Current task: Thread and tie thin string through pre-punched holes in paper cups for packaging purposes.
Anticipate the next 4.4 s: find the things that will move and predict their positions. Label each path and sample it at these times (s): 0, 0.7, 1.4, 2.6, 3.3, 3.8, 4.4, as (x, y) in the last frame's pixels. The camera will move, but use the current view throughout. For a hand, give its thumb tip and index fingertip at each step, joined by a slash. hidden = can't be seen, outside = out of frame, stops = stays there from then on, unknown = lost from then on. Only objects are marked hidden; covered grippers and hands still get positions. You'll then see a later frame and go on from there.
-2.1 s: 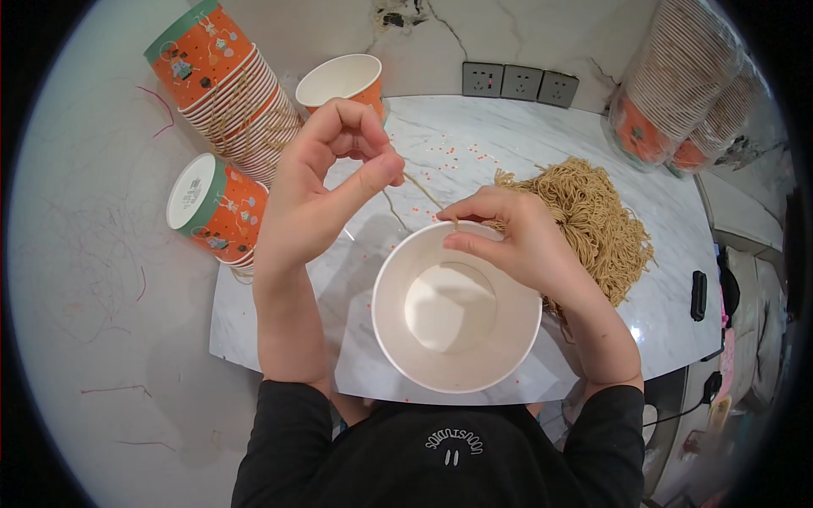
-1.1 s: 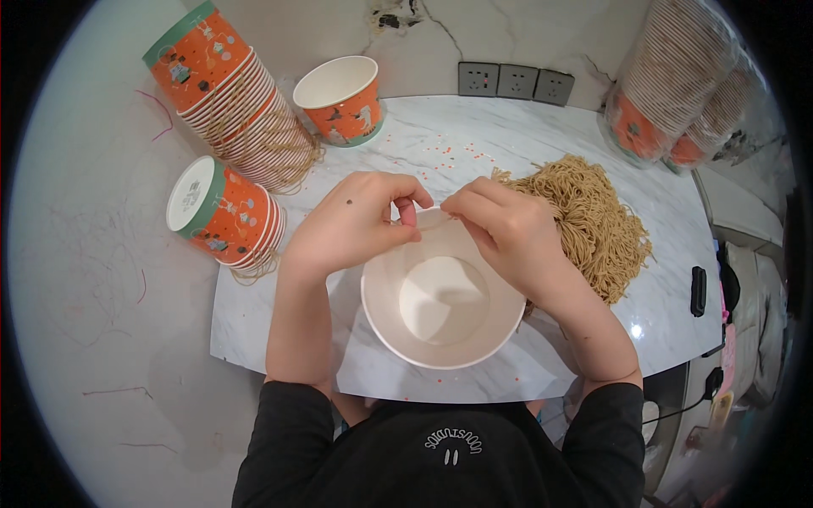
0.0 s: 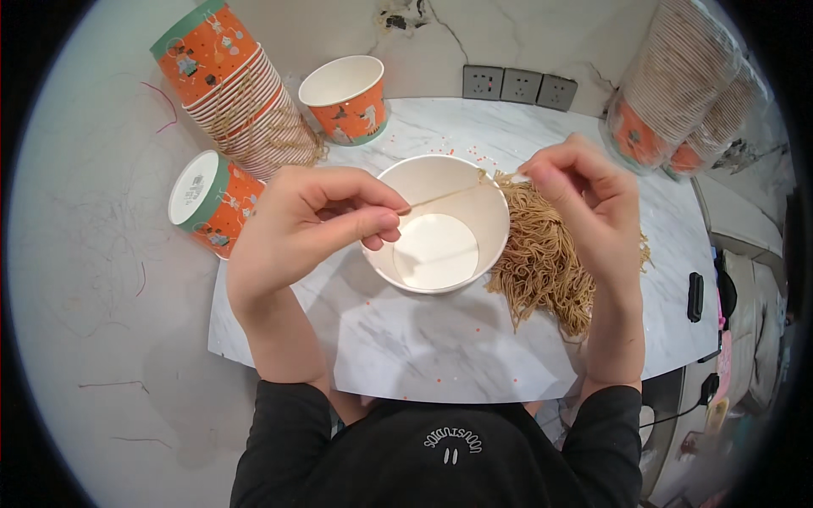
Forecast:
orange paper cup with white interior: (434, 229) (435, 226) (424, 227) (442, 239) (400, 251) (424, 241) (462, 315)
piece of thin tan string: (429, 201) (475, 249) (483, 202) hidden hidden (473, 208) (435, 238)
left hand: (386, 216)/(397, 209) (429, 253)/(414, 259) (398, 210)/(410, 200) (455, 222)/(470, 194) (438, 224)/(436, 225) (449, 204)/(444, 196) (440, 229)/(430, 221)
right hand: (533, 175)/(530, 174) (454, 267)/(459, 251) (509, 247)/(504, 238) (479, 221)/(484, 211) (466, 226)/(466, 218) (475, 224)/(469, 172) (468, 238)/(467, 223)

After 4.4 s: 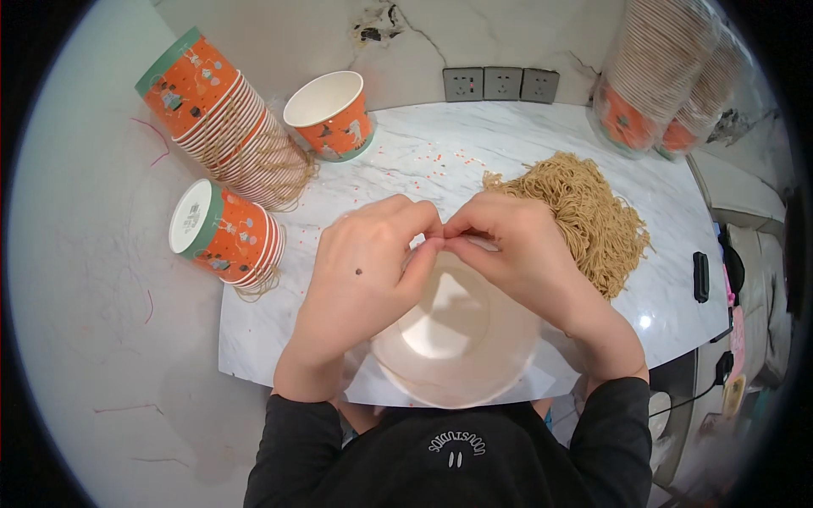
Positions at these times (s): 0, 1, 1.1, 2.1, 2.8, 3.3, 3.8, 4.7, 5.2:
orange paper cup with white interior: (455, 320) (447, 303) (448, 303) (448, 306) (448, 309) (442, 306) (439, 310) (445, 311) (442, 319)
piece of thin tan string: (422, 246) (391, 261) (394, 266) (396, 279) (387, 271) (389, 274) (385, 273) (405, 284) (400, 281)
left hand: (425, 238)/(415, 230) (413, 184)/(412, 177) (412, 185)/(410, 177) (432, 221)/(429, 210) (428, 220)/(432, 226) (440, 213)/(443, 221) (432, 222)/(432, 224) (441, 223)/(436, 218) (441, 231)/(436, 223)
right hand: (455, 244)/(453, 229) (457, 234)/(455, 226) (456, 233)/(454, 223) (449, 218)/(446, 191) (438, 243)/(454, 225) (441, 233)/(456, 224) (451, 236)/(459, 229) (460, 234)/(466, 226) (454, 238)/(458, 231)

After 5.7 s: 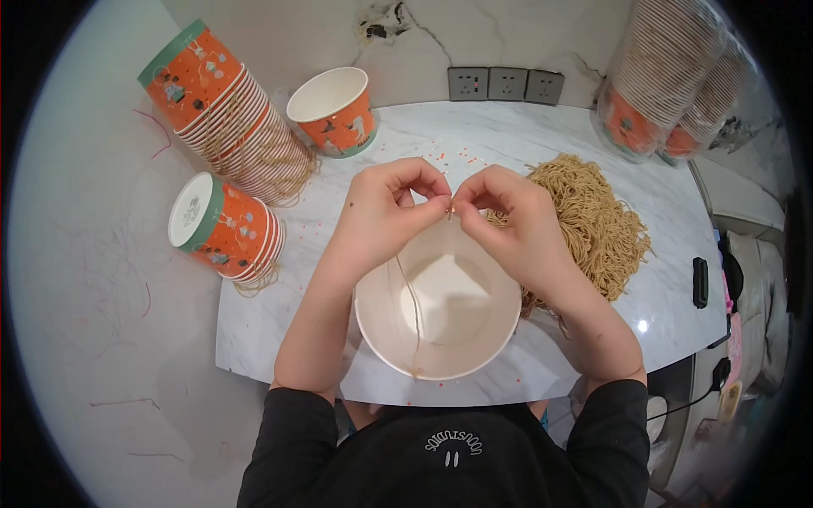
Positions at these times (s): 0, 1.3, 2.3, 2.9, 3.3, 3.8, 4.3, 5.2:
left hand: (441, 207)/(438, 200) (435, 199)/(432, 191) (439, 210)/(428, 207) (422, 206)/(414, 203) (428, 216)/(428, 195) (435, 210)/(420, 178) (434, 206)/(427, 183) (450, 217)/(443, 213)
right hand: (463, 212)/(465, 201) (463, 203)/(462, 197) (454, 221)/(456, 213) (459, 223)/(461, 218) (456, 227)/(455, 217) (457, 221)/(459, 210) (461, 216)/(465, 209) (465, 200)/(468, 197)

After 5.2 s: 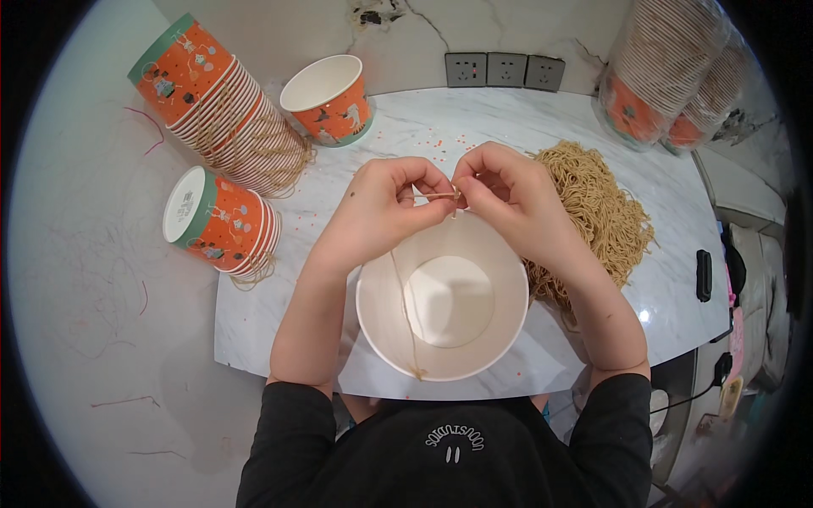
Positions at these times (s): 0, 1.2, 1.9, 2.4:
orange paper cup with white interior: (442, 296) (440, 298) (434, 305) (343, 239)
left hand: (447, 206)/(440, 201) (447, 208)/(442, 205) (432, 186)/(425, 152) (289, 330)/(241, 246)
right hand: (463, 188)/(466, 184) (462, 178)/(468, 177) (446, 224)/(447, 214) (435, 211)/(423, 161)

